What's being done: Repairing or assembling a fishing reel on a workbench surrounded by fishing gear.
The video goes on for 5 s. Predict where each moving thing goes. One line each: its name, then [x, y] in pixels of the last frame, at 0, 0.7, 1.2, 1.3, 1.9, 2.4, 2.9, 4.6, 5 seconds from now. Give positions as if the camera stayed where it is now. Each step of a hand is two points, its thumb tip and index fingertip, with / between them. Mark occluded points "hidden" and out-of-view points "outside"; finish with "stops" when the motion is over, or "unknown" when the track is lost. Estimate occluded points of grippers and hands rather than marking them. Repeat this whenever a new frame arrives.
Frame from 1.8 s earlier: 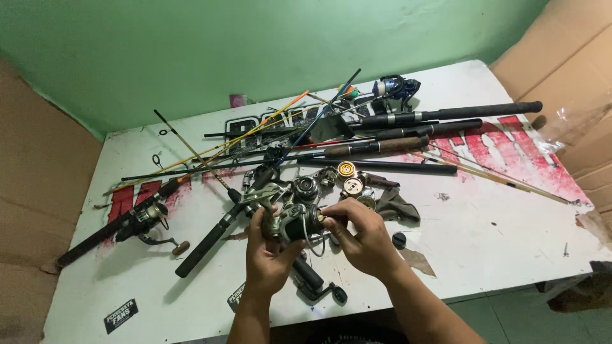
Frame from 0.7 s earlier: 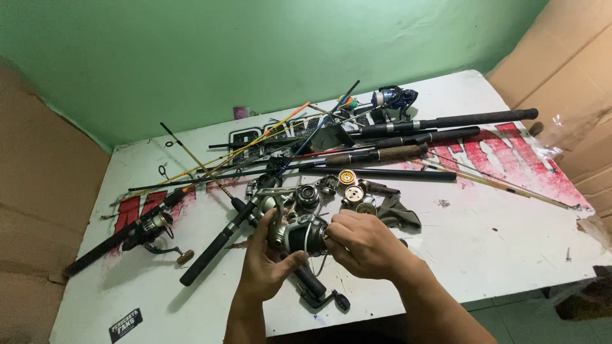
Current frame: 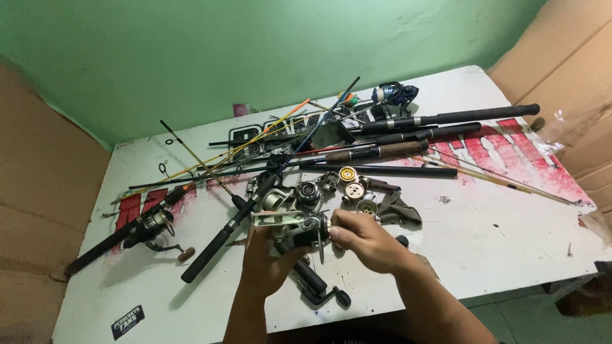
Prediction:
small round drag knob: [329, 228] [332, 226] [325, 222] [325, 223] [326, 221] [323, 220] [325, 221] [330, 213] [331, 215]
left hand: [308, 252]/[285, 219] [312, 245]/[296, 214] [305, 243]/[289, 207] [304, 243]/[289, 209] [308, 245]/[290, 214] [306, 245]/[290, 212] [309, 244]/[292, 215] [317, 238]/[296, 205] [317, 238]/[296, 206]
right hand: [331, 230]/[335, 241] [335, 237]/[338, 234] [332, 233]/[322, 218] [330, 231]/[323, 219] [331, 228]/[326, 218] [332, 232]/[326, 225] [331, 232]/[326, 220] [336, 221]/[332, 213] [337, 223]/[332, 218]

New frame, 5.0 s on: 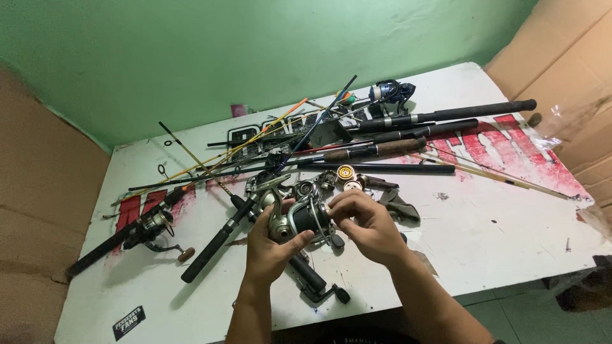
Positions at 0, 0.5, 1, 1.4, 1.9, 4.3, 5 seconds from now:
right hand: [334, 220]/[329, 215] [333, 217]/[327, 212] [331, 217]/[325, 203] [340, 220]/[336, 217] [335, 222]/[332, 216] [334, 224]/[328, 213] [337, 223]/[334, 216]

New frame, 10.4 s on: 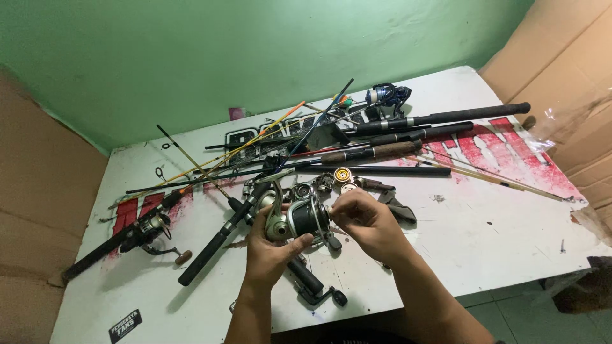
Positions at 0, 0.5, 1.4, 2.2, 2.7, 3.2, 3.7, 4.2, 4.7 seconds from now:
left hand: [308, 241]/[287, 208] [305, 241]/[283, 208] [307, 244]/[285, 209] [308, 239]/[277, 199] [306, 244]/[283, 209] [302, 242]/[275, 206] stops

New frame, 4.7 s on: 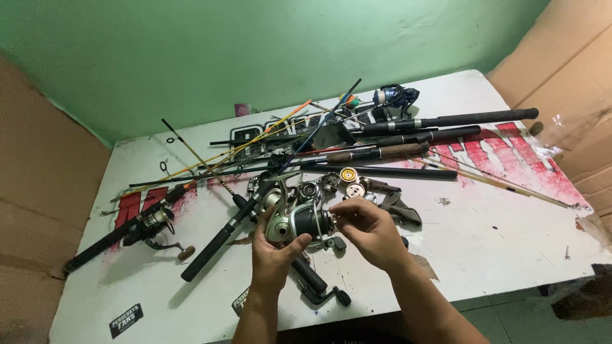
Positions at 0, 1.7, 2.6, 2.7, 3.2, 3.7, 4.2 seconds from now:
right hand: [338, 226]/[332, 213] [335, 227]/[331, 206] [332, 235]/[327, 217] [332, 237]/[326, 219] [333, 229]/[327, 214] stops

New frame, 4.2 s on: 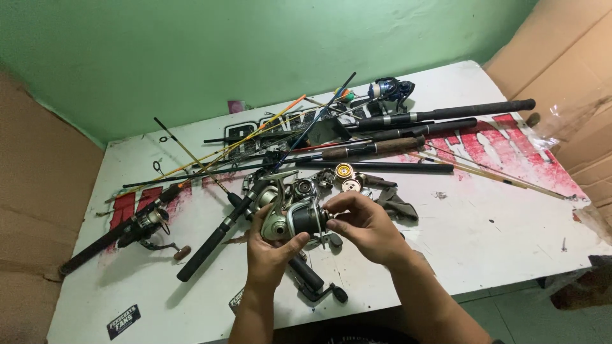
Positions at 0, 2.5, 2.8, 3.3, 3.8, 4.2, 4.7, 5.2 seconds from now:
black reel spool: [308, 220] [292, 220] [295, 217] [309, 219] [336, 204] [349, 202] [353, 202] [353, 205]
small round drag knob: [328, 217] [346, 218] [342, 218] hidden hidden hidden hidden hidden
left hand: [302, 239]/[276, 207] [294, 240]/[270, 215] [297, 234]/[276, 207] [309, 242]/[284, 208] [304, 238]/[284, 207] [285, 237]/[274, 210] [275, 240]/[264, 214] [283, 248]/[271, 219]
right hand: [331, 227]/[329, 211] [348, 217]/[347, 209] [333, 206]/[332, 187] [314, 235]/[313, 194] [333, 213]/[331, 186] [366, 193]/[343, 179] [371, 190]/[344, 179] [372, 187]/[347, 178]

